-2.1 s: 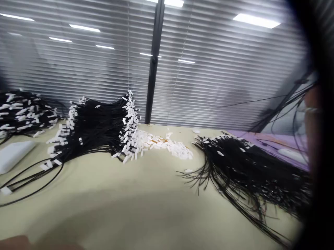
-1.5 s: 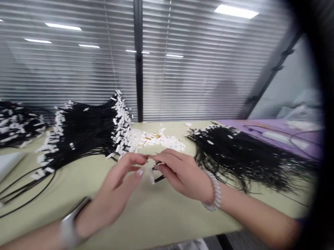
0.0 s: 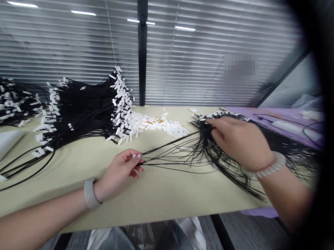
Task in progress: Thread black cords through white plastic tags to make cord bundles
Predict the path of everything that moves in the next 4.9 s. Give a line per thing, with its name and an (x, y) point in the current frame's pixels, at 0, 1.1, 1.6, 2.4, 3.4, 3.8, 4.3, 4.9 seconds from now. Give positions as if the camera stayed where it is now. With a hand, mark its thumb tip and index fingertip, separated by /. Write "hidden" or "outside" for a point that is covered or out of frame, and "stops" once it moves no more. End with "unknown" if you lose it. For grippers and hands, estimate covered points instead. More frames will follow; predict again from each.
black cord bundle with white end tag: (170, 154) (180, 181) (171, 181) (169, 182) (164, 186) (162, 185) (161, 183) (164, 186)
small white plastic tag: hidden (178, 134) (152, 158) (147, 167) stops
left hand: (140, 153)/(141, 155) (152, 170)/(151, 170) (154, 175)/(151, 176) (151, 173)/(146, 176) stops
right hand: (224, 127)/(213, 115) (179, 137)/(181, 139) (153, 162)/(148, 154) (155, 167)/(157, 172) (156, 176)/(156, 181) (156, 171)/(153, 171) (157, 171)/(154, 175) (157, 175)/(159, 182)

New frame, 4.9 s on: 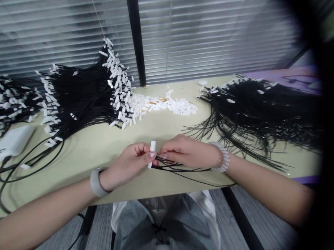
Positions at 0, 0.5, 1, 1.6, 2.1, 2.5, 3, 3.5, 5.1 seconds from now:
black cord bundle with white end tag: (172, 165) (179, 163) (183, 162) (177, 160) (177, 161) (173, 164) (172, 166) (173, 166) (169, 157)
small white plastic tag: (153, 146) (153, 144) (153, 144) (148, 140) (150, 141) (152, 144) (152, 145) (154, 146) (145, 139)
left hand: (155, 153)/(154, 158) (155, 151)/(153, 156) (155, 151)/(151, 157) (151, 145)/(153, 149) (153, 148)/(152, 151) (155, 151)/(153, 158) (155, 152)/(153, 159) (157, 153)/(154, 160) (151, 144)/(149, 152)
right hand: (163, 155)/(167, 162) (171, 144)/(172, 146) (241, 77)/(247, 57) (170, 135)/(161, 133) (169, 137)/(169, 141) (169, 142)/(169, 148) (167, 146)/(169, 149) (164, 148)/(171, 154) (168, 151)/(173, 157)

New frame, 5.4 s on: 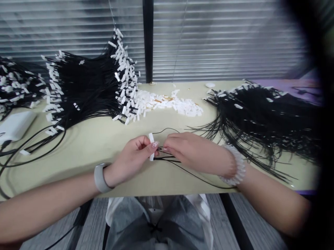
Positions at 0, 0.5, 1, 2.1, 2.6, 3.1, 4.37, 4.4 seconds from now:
black cord bundle with white end tag: (170, 156) (177, 139) (184, 151) (176, 156) (176, 156) (175, 156) (172, 138) (172, 138)
small white plastic tag: (151, 138) (134, 124) (149, 135) (153, 137) (153, 137) (153, 137) (138, 126) (138, 126)
left hand: (157, 144)/(153, 152) (143, 129)/(142, 137) (155, 141)/(151, 146) (155, 142)/(153, 149) (155, 142)/(153, 150) (155, 142)/(154, 150) (144, 130)/(144, 137) (144, 130)/(143, 137)
right hand: (168, 149)/(169, 153) (211, 114)/(208, 117) (211, 100)/(202, 81) (175, 136)/(166, 139) (174, 137)/(170, 139) (174, 137)/(171, 140) unknown

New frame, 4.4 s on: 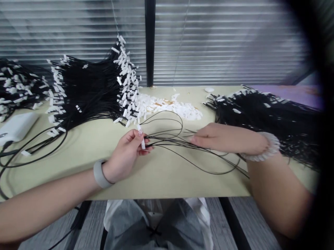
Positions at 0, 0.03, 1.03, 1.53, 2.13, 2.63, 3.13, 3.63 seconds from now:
black cord bundle with white end tag: (172, 141) (172, 141) (169, 160) (177, 157) (186, 154) (179, 158) (178, 159) (177, 167)
small white plastic tag: (139, 128) (139, 129) (153, 140) (152, 139) (152, 138) (153, 139) (154, 140) (156, 144)
left hand: (145, 133)/(145, 139) (145, 133)/(145, 140) (159, 147)/(153, 154) (157, 144)/(154, 151) (156, 142)/(156, 150) (154, 142)/(156, 149) (155, 142)/(156, 150) (158, 148)/(158, 157)

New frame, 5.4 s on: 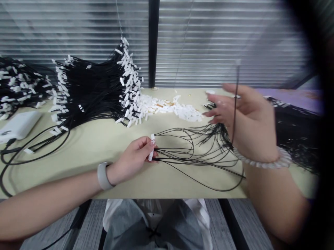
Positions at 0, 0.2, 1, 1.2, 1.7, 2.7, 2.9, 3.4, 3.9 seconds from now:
black cord bundle with white end tag: (185, 154) (186, 154) (184, 155) (180, 158) (178, 160) (177, 164) (177, 164) (177, 167) (167, 156)
small white plastic tag: (153, 138) (152, 137) (153, 138) (154, 139) (155, 141) (157, 144) (157, 144) (157, 146) (152, 137)
left hand: (156, 141)/(155, 150) (156, 141)/(155, 149) (156, 142)/(155, 150) (157, 143)/(155, 151) (158, 145)/(155, 153) (160, 148)/(157, 156) (160, 149)/(157, 156) (161, 151)/(159, 160) (155, 141)/(153, 150)

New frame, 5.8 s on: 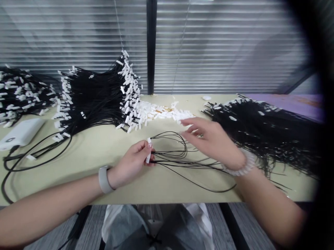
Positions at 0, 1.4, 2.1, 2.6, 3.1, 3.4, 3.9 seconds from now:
black cord bundle with white end tag: (177, 156) (179, 157) (175, 166) (175, 168) (175, 168) (175, 169) (175, 171)
small white plastic tag: (149, 142) (151, 142) (153, 145) (155, 146) stops
left hand: (152, 144)/(153, 152) (153, 145)/(154, 152) (154, 146)/(156, 153) (155, 147)/(156, 156) (155, 146)/(156, 155) (155, 147)/(156, 156) (156, 150)/(156, 158)
right hand: (188, 134)/(184, 122) (210, 119)/(203, 106) (171, 144)/(168, 145) (170, 147)/(168, 147) (171, 147)/(169, 147) (171, 147)/(169, 147) (167, 150)/(168, 151)

